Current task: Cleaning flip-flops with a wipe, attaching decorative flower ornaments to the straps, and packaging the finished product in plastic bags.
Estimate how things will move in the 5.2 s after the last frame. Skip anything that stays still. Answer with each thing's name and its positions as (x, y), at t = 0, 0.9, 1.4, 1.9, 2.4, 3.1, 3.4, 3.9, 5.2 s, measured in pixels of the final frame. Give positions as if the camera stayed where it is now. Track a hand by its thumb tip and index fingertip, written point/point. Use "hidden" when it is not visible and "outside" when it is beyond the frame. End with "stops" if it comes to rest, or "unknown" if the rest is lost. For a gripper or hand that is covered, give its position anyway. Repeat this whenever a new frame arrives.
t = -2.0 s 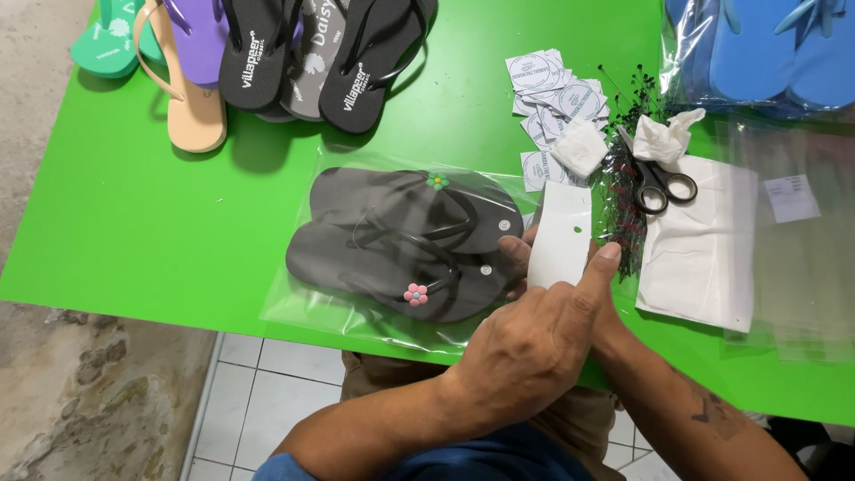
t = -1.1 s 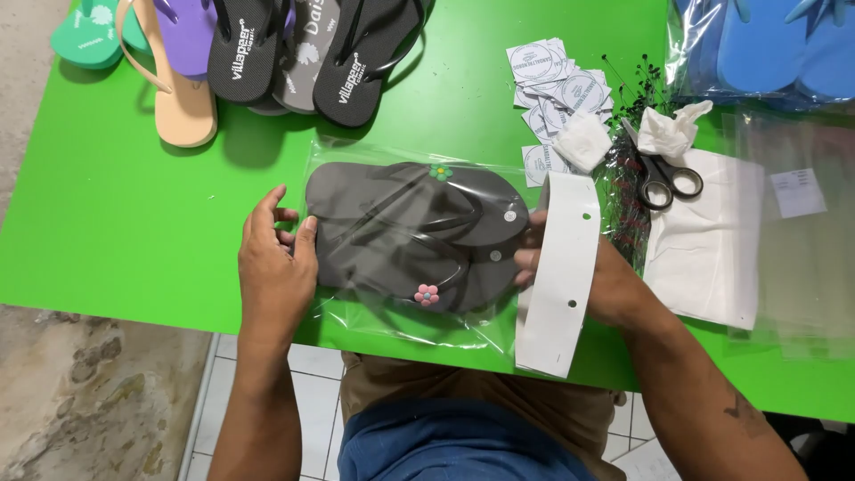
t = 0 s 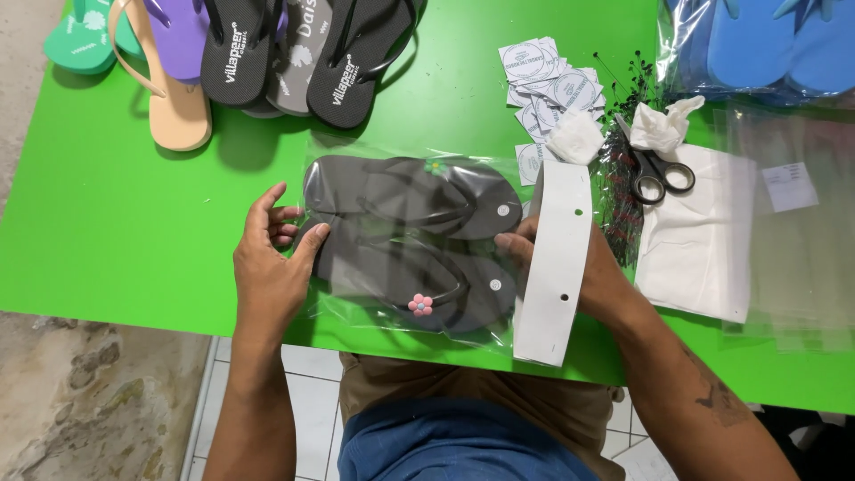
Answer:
square paper logo label: hidden hidden hidden hidden hidden hidden hidden (541, 57) (630, 166)
left hand: (324, 227)/(281, 188) (356, 226)/(335, 178) (355, 226)/(335, 177) (354, 228)/(336, 178) (352, 229)/(337, 180) (530, 79)/(536, 58) (526, 77)/(531, 58) (518, 46)/(522, 57) (631, 187)/(625, 143)
right hand: (503, 238)/(514, 262) (487, 232)/(490, 190) (482, 270)/(492, 184) (592, 271)/(565, 284) (602, 282)/(598, 290) (566, 242)/(575, 204) (573, 251)/(583, 208) (576, 254)/(590, 211) (656, 161)/(644, 181)

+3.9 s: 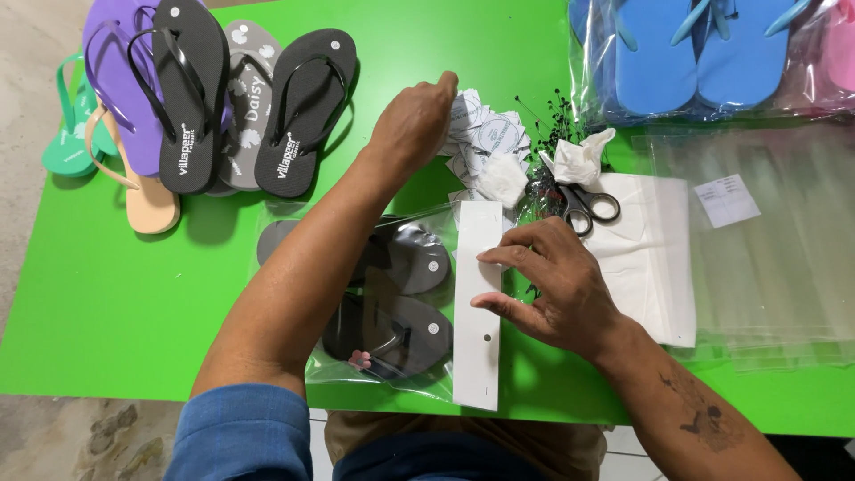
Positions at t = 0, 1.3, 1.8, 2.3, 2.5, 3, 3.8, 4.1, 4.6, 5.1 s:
clear plastic bag with white header: (385, 302) (385, 302) (385, 302) (385, 302) (385, 302) (385, 302) (384, 298) (384, 298) (388, 296) (400, 293)
square paper logo label: (461, 107) (520, 210) (508, 210) (519, 219) (523, 209) (544, 233) (419, 290) stops
left hand: (437, 101)/(443, 109) (519, 231)/(515, 188) (499, 211)/(498, 220) (501, 245)/(501, 248) (459, 236)/(459, 227) (261, 282)/(252, 264) (262, 297)/(244, 277) (264, 298)/(246, 275) (279, 303)/(260, 275) (310, 263)/(284, 218)
right hand: (476, 300)/(489, 256) (545, 203)/(542, 220) (522, 227)/(527, 231) (542, 208)/(545, 221) (545, 207)/(548, 219) (564, 234)/(569, 251) (436, 294)/(445, 280) (447, 324)/(447, 297) (518, 251)/(498, 260) (482, 275)/(509, 280)

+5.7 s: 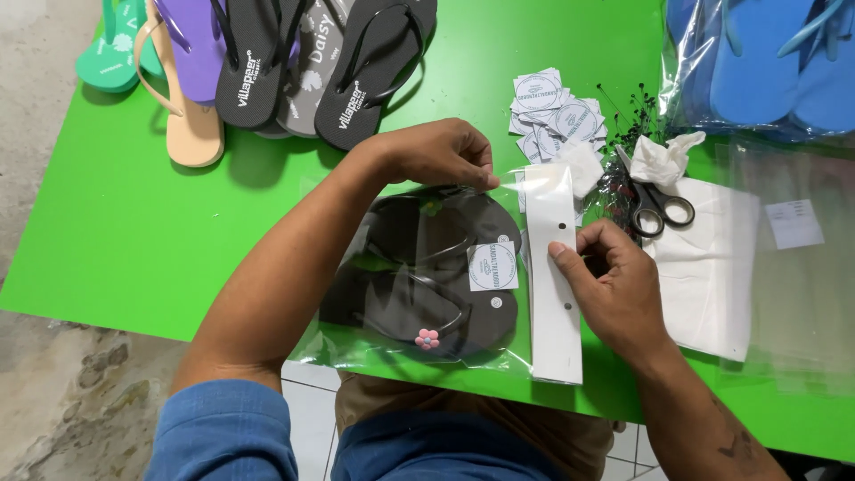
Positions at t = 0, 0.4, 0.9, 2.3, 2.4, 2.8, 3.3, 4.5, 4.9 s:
clear plastic bag with white header: (441, 278) (453, 274) (490, 238) (493, 261) (491, 262) (450, 255) (409, 228) (415, 167) (504, 95)
black flip-flop with green flower: (427, 230) (407, 247) (428, 248) (433, 268) (430, 272) (393, 261) (365, 238) (390, 204) (466, 113)
black flip-flop with pink flower: (419, 310) (435, 316) (507, 279) (517, 302) (514, 305) (476, 293) (445, 251) (470, 195) (554, 114)
square paper logo label: (493, 266) (502, 250) (506, 177) (497, 195) (495, 199) (459, 191) (411, 154) (406, 107) outside
pile of paper logo labels: (554, 118) (554, 118) (554, 118) (554, 118) (554, 118) (554, 118) (544, 149) (548, 175) (548, 175)
left hand: (494, 183)/(489, 184) (496, 183)/(498, 194) (439, 127)/(446, 133) (461, 139)/(450, 166) (456, 140)/(447, 167) (418, 136)/(407, 152) (358, 107)/(363, 113) (327, 81)/(350, 88) (444, 171)/(440, 108)
right hand: (557, 243)/(573, 257) (565, 204)/(573, 206) (602, 163)/(593, 166) (592, 163)/(590, 198) (604, 160)/(589, 201) (645, 145)/(601, 169) (527, 88)/(522, 55) (496, 276)/(491, 250) (563, 202)/(557, 183)

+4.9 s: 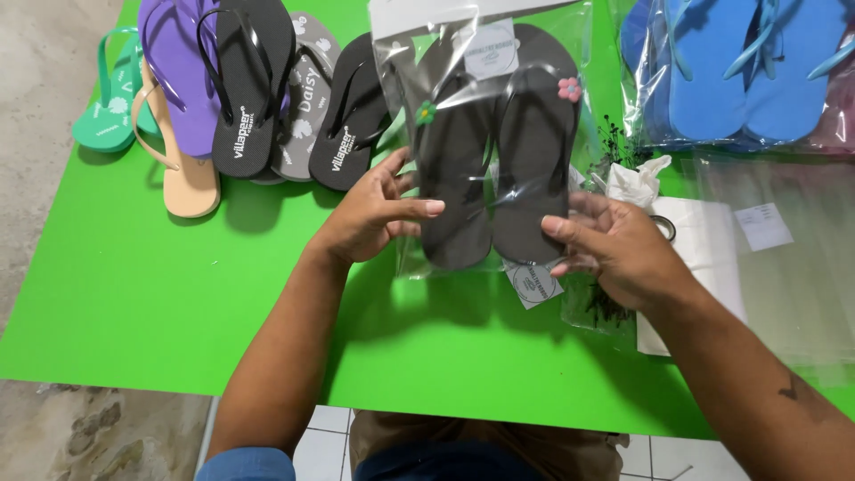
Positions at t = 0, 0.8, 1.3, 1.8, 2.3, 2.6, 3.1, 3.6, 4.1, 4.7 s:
clear plastic bag with white header: (488, 131) (532, 57) (548, 53) (547, 69) stops
black flip-flop with green flower: (454, 150) (493, 57) (517, 53) (514, 64) stops
black flip-flop with pink flower: (534, 144) (556, 57) (577, 56) (575, 63) stops
square paper logo label: (490, 49) outside outside outside outside outside hidden hidden hidden hidden
black Villapeer flip-flop: (353, 114) (353, 114) (353, 114) (353, 114) (353, 114) (353, 114) (353, 114) (373, 95) (389, 76) (541, 225)
left hand: (438, 204)/(428, 146) (497, 89)/(451, 43) (522, 106)/(488, 49) (505, 124)/(463, 79) (483, 223)/(480, 190) (466, 203)/(469, 191) (495, 181)/(496, 172) (387, 145)/(328, 102) (401, 142)/(347, 94) (498, 191)/(497, 147)
right hand: (552, 223)/(544, 206) (592, 117)/(616, 79) (562, 141)/(580, 108) (538, 178)/(563, 133) (467, 331)/(470, 316) (463, 337)/(493, 343) (465, 329)/(499, 342) (476, 324)/(501, 337) (495, 316)/(514, 330) (542, 238)/(530, 235)

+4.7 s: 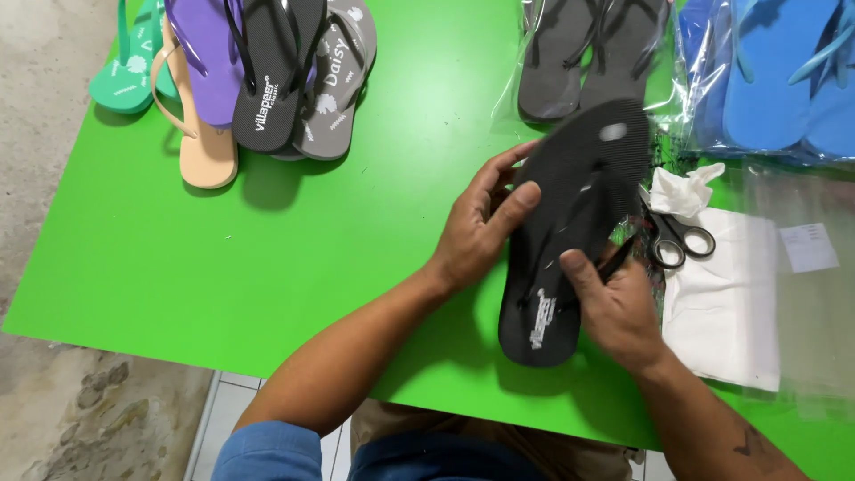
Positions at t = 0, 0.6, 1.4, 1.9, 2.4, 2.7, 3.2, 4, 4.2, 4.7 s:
black Villapeer flip-flop: (572, 230) (535, 253) (507, 233) (481, 217) (486, 223) (502, 242) (531, 277) (525, 268) (538, 249) (523, 233)
folded white wipe: (583, 228) (583, 228) (583, 228) (583, 228) (592, 229) (637, 191) (596, 218) (592, 246) (612, 232) (585, 228)
left hand: (531, 191)/(533, 142) (548, 197)/(535, 204) (503, 168)/(503, 183) (472, 147)/(475, 161) (480, 153)/(482, 169) (511, 176)/(503, 187) (552, 218)/(545, 215) (550, 210)/(545, 207) (562, 210)/(561, 212) (532, 179)/(528, 198)
right hand: (571, 244)/(556, 239) (555, 264)/(557, 262) (512, 308)/(523, 286) (628, 214)/(636, 193) (577, 232)/(610, 232) (628, 194)/(627, 182) (620, 202)/(600, 202) (587, 224)/(568, 245) (614, 211)/(584, 229) (587, 219)/(558, 235)

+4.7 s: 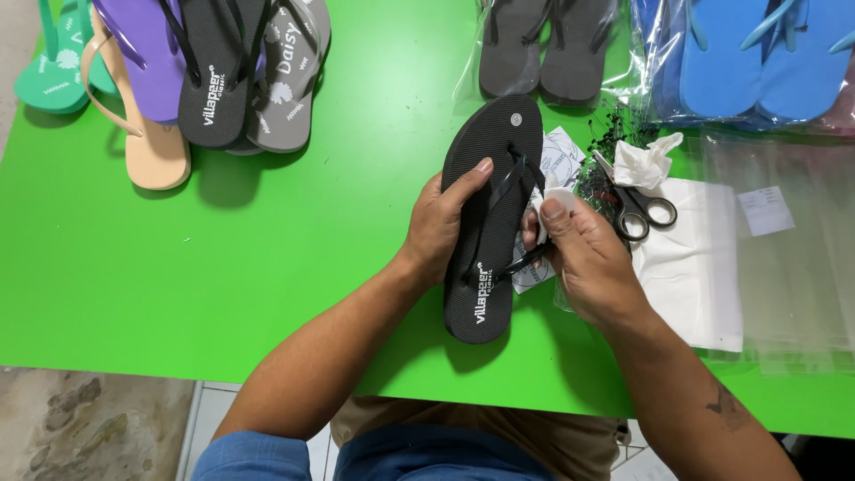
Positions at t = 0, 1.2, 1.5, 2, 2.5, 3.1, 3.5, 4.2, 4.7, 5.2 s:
black Villapeer flip-flop: (492, 218) (488, 218) (471, 202) (502, 235) (499, 238) (482, 218) (497, 221) (483, 212) (497, 218) (521, 247)
folded white wipe: (553, 208) (561, 201) (527, 220) (581, 195) (556, 190) (468, 261) (546, 215) (505, 252) (619, 179) (626, 187)
left hand: (496, 163)/(494, 182) (503, 168)/(500, 182) (471, 148)/(469, 166) (507, 156)/(525, 187) (503, 168)/(530, 171) (466, 149)/(491, 148) (500, 170)/(521, 157) (464, 148)/(492, 164) (504, 168)/(510, 183) (549, 269)/(539, 212)
right hand: (554, 200)/(527, 218) (553, 203)/(568, 193) (513, 219)/(520, 204) (569, 195)/(579, 178) (570, 196)/(569, 177) (493, 267)/(470, 259) (554, 215)/(549, 197) (517, 256)/(509, 232) (604, 180)/(614, 166) (598, 186)/(618, 170)

